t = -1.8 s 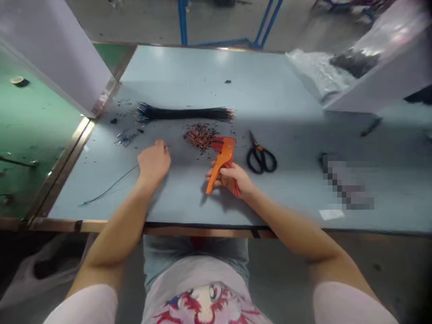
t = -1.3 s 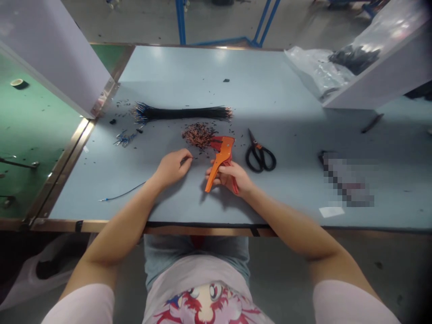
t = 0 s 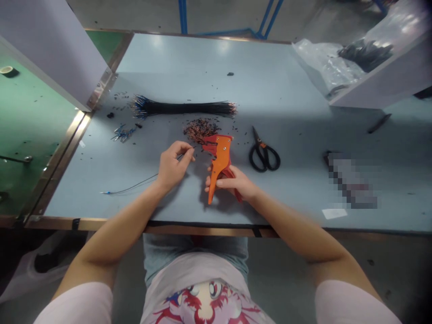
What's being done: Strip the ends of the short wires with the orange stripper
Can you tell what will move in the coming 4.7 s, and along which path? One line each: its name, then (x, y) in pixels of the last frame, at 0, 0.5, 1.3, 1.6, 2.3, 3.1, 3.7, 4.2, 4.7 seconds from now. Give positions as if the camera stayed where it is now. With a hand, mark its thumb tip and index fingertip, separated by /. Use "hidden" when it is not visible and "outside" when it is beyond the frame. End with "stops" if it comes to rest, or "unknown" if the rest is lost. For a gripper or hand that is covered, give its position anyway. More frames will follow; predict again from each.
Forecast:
short black wire with blue terminal: (150, 178) (151, 174) (153, 172) (153, 171) (153, 170) (152, 169) (154, 171) stops
left hand: (192, 150)/(192, 152) (190, 152)/(194, 152) (191, 157)/(194, 158) stops
right hand: (216, 184)/(210, 170) (214, 188)/(208, 175) (211, 192)/(207, 182) (211, 191)/(209, 183) (210, 192)/(211, 186) (211, 192)/(214, 191) (212, 192)/(220, 196) (212, 190)/(220, 193) (211, 187)/(219, 191)

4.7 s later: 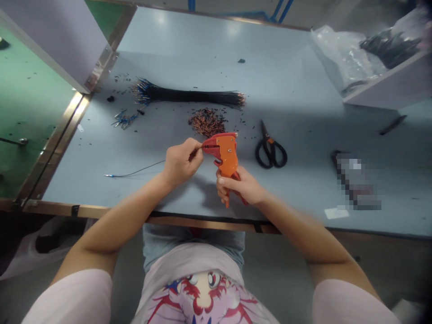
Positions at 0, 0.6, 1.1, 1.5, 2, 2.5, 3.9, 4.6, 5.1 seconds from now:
orange wire stripper: (227, 162) (244, 147) (224, 162) (226, 160) (228, 159) (228, 160) (229, 159) (233, 151) (235, 147)
short black wire with blue terminal: (159, 163) (149, 165) (156, 156) (155, 153) (158, 153) (160, 155) (160, 160) (158, 170) (156, 162)
left hand: (199, 150)/(201, 153) (190, 139)/(191, 143) (195, 147)/(197, 147) (194, 145)/(198, 143) (196, 146)/(199, 147) (199, 148)/(203, 148) (201, 150)/(203, 153) (205, 163)/(205, 166) (198, 145)/(200, 146)
right hand: (217, 181)/(225, 186) (237, 160)/(232, 162) (222, 182)/(214, 177) (223, 181)/(215, 175) (223, 182)/(215, 175) (222, 183)/(216, 177) (220, 176)/(228, 183) (231, 157)/(224, 160) (236, 158)/(224, 156)

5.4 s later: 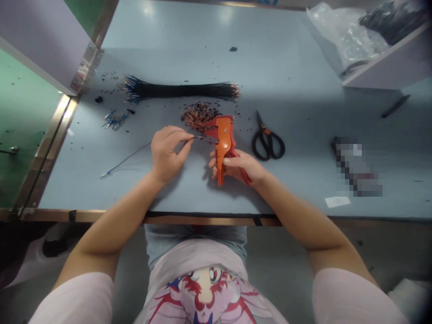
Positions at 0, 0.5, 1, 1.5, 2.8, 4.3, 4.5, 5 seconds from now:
orange wire stripper: (224, 145) (222, 151) (223, 153) (222, 154) (224, 155) (233, 143) (231, 143) (238, 142)
short black wire with blue terminal: (147, 145) (149, 145) (151, 148) (154, 149) (152, 154) (148, 153) (149, 148) (166, 159)
left hand: (191, 140)/(193, 140) (190, 139)/(193, 138) (191, 140)/(194, 138) (194, 142)/(197, 143) (193, 144)/(195, 144) (186, 137)/(188, 138) (191, 146)/(194, 145) (210, 166)/(211, 167)
right hand: (223, 161)/(214, 155) (222, 170)/(210, 163) (224, 175)/(210, 167) (223, 175)/(212, 170) (219, 173)/(214, 174) (237, 151)/(224, 154) (226, 163)/(219, 157) (219, 164)/(223, 155)

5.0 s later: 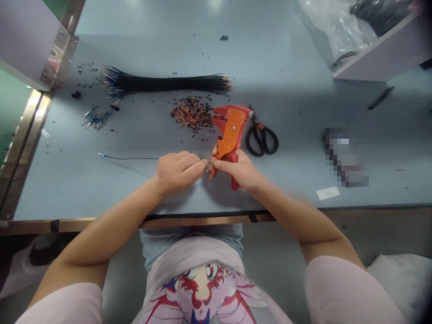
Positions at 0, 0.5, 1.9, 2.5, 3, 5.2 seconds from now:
orange wire stripper: (231, 139) (242, 128) (229, 130) (229, 131) (228, 131) (227, 136)
short black wire with blue terminal: (155, 159) (117, 143) (147, 150) (139, 149) (147, 156) (146, 159)
left hand: (203, 165)/(204, 166) (165, 129)/(166, 132) (190, 144)/(191, 144) (180, 138)/(179, 141) (194, 149)/(190, 146) unknown
right hand: (212, 162)/(216, 153) (222, 148)/(226, 141) (228, 145)/(216, 140) (226, 144)/(220, 137) (225, 143)/(216, 136) (223, 137)/(219, 140)

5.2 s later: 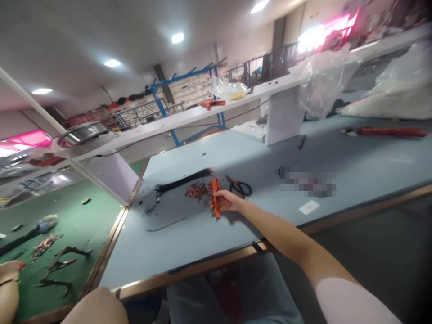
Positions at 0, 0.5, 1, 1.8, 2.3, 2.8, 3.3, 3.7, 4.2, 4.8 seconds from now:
short black wire with blue terminal: (177, 221) (177, 221) (177, 221) (177, 221) (177, 221) (177, 221) (177, 221) (177, 222) (171, 221) (168, 219)
right hand: (214, 196)/(212, 198) (214, 196)/(212, 198) (214, 196)/(212, 199) (215, 196)/(212, 199) (216, 197)/(211, 198) (216, 197)/(212, 199) (216, 197)/(212, 198) (216, 197)/(212, 199) (215, 197)/(212, 200) (210, 210)/(205, 206)

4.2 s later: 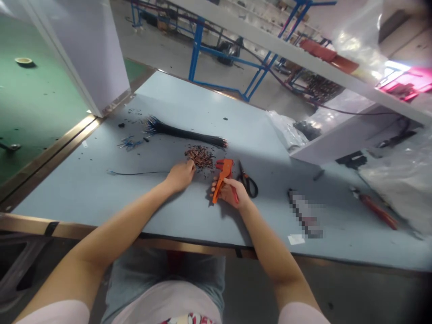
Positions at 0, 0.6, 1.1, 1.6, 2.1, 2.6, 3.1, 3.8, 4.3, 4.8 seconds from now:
orange wire stripper: (223, 177) (222, 182) (214, 187) stops
short black wire with blue terminal: (155, 173) (160, 177) (158, 176) (161, 174) (162, 172) (165, 169) (166, 174) (165, 176) stops
right hand: (222, 180)/(216, 180) (219, 198)/(210, 186) (213, 198)/(202, 190) stops

